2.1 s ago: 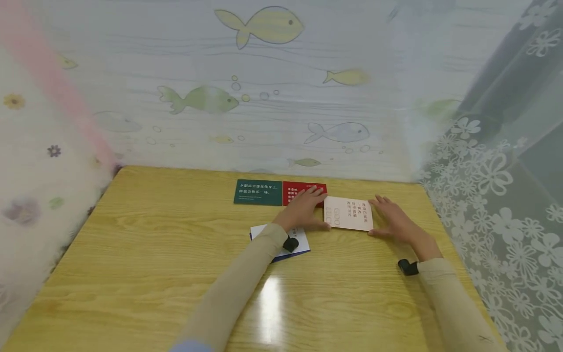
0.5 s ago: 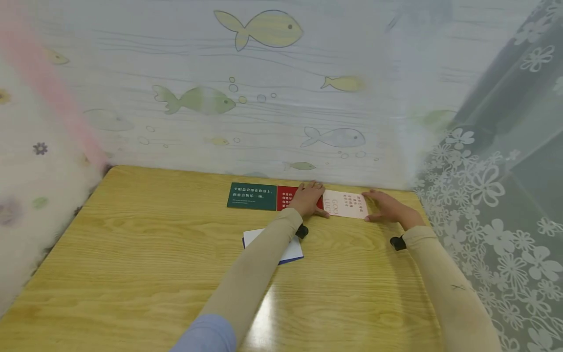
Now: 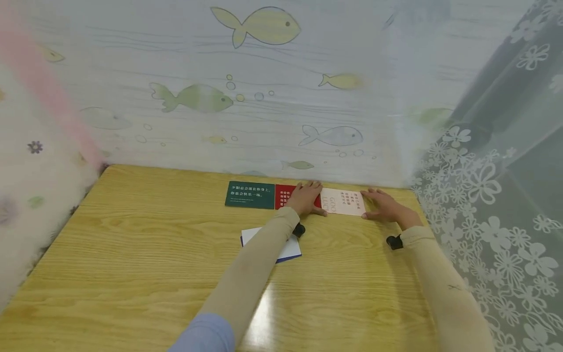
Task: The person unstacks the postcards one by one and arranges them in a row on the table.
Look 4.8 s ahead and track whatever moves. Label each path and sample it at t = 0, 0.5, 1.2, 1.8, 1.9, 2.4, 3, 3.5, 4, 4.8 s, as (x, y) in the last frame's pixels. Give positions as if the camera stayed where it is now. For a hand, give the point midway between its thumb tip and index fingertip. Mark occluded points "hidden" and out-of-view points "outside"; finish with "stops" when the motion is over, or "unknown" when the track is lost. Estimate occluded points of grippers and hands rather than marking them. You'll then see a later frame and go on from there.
white postcard: (271, 243) (271, 243) (271, 243) (271, 243) (272, 244) (272, 251) (270, 277) (269, 281) (267, 278) (253, 270)
dark blue postcard: hidden hidden (274, 249) (274, 249) (274, 249) (272, 254) (271, 275) stops
left hand: (323, 199) (325, 203) (285, 232) (251, 245) (250, 245) (249, 252) (247, 276) (243, 279) (242, 277) (222, 270)
right hand: (359, 203) (357, 203) (311, 243) unknown

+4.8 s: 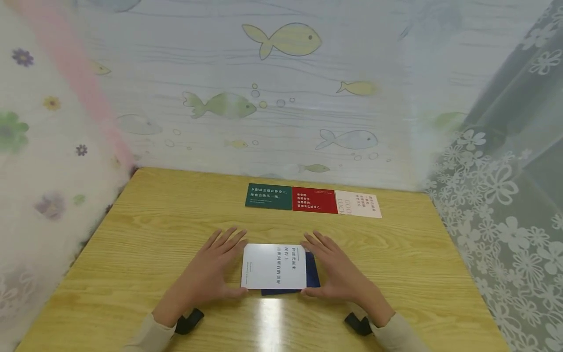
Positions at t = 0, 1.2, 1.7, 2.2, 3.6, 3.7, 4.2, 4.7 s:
white postcard: (274, 267) (219, 194) (221, 192) hidden (234, 194) stops
left hand: (246, 265) (198, 194) (200, 191) unknown
right hand: (298, 267) (239, 196) (239, 194) unknown

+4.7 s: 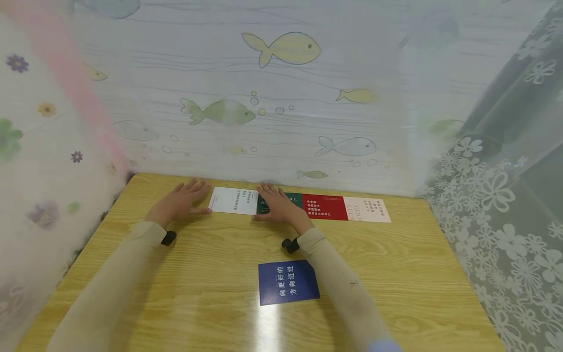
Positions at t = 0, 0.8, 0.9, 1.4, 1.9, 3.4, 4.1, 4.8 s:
dark blue postcard: (289, 282) (289, 282) (289, 282) (288, 282) (288, 286) (287, 282) (279, 277) (260, 263)
left hand: (210, 199) (251, 257) (252, 266) (262, 289) (263, 288) (265, 281) (253, 276) (234, 262)
right hand: (252, 202) (290, 257) (294, 266) (303, 281) (309, 287) (309, 282) (303, 277) (285, 263)

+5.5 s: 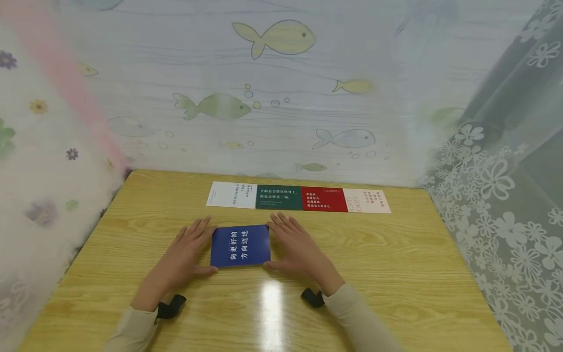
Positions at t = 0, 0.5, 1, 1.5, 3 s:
dark blue postcard: (240, 245) (227, 234) (210, 220) (197, 206) (183, 192)
left hand: (215, 247) (201, 236) (186, 221) (174, 207) (161, 192)
right hand: (264, 243) (249, 232) (231, 219) (217, 205) (202, 192)

